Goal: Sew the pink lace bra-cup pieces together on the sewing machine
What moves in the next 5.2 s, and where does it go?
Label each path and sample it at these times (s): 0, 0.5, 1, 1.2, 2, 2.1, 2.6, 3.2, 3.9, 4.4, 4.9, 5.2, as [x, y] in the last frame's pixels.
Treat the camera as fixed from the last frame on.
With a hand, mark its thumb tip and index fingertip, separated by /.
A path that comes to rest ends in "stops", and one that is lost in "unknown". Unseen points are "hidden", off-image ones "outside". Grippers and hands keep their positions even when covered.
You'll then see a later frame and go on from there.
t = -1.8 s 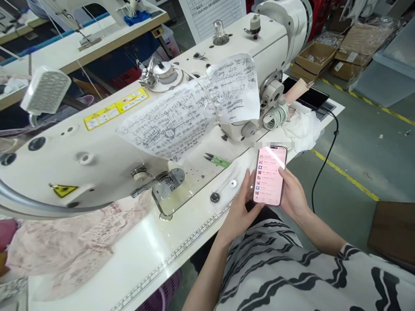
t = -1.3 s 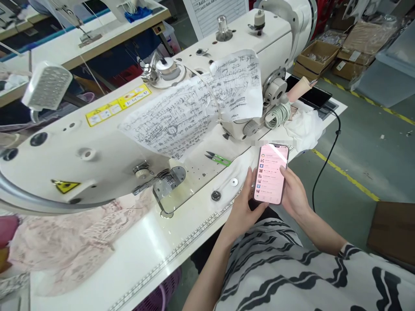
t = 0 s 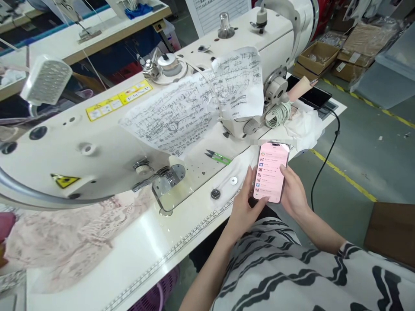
right hand: [281, 164]/[274, 160] [283, 164]/[274, 160] [283, 164]/[274, 159] [284, 164]/[274, 159] [283, 164]/[273, 161] [283, 163]/[273, 161] [282, 165]/[274, 162] [273, 174]/[273, 163] [277, 165]/[272, 163] [281, 163]/[272, 161] stops

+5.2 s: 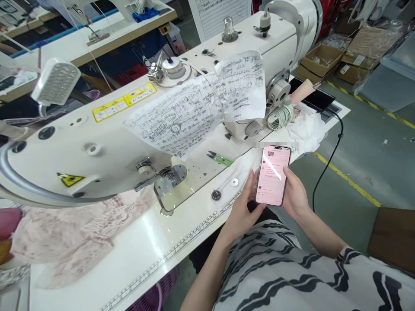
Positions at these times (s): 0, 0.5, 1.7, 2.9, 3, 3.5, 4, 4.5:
right hand: [284, 165]/[274, 163] [284, 165]/[274, 163] [284, 165]/[274, 162] [285, 165]/[274, 163] [285, 165]/[275, 162] [283, 166]/[276, 162] [277, 170]/[274, 162] [275, 173]/[274, 164]

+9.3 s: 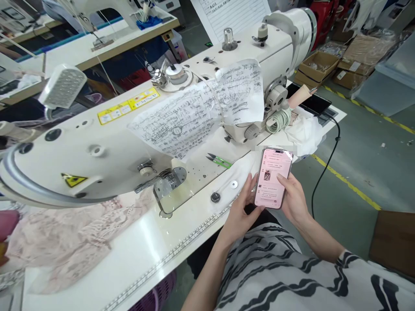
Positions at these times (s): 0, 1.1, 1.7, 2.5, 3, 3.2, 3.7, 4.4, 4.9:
right hand: [278, 174]/[273, 165] [279, 173]/[275, 165] [284, 173]/[276, 166] [300, 165]/[286, 162] [294, 168]/[280, 164] [291, 172]/[279, 168] [286, 177]/[278, 170] [277, 188]/[275, 169] [279, 177]/[276, 167]

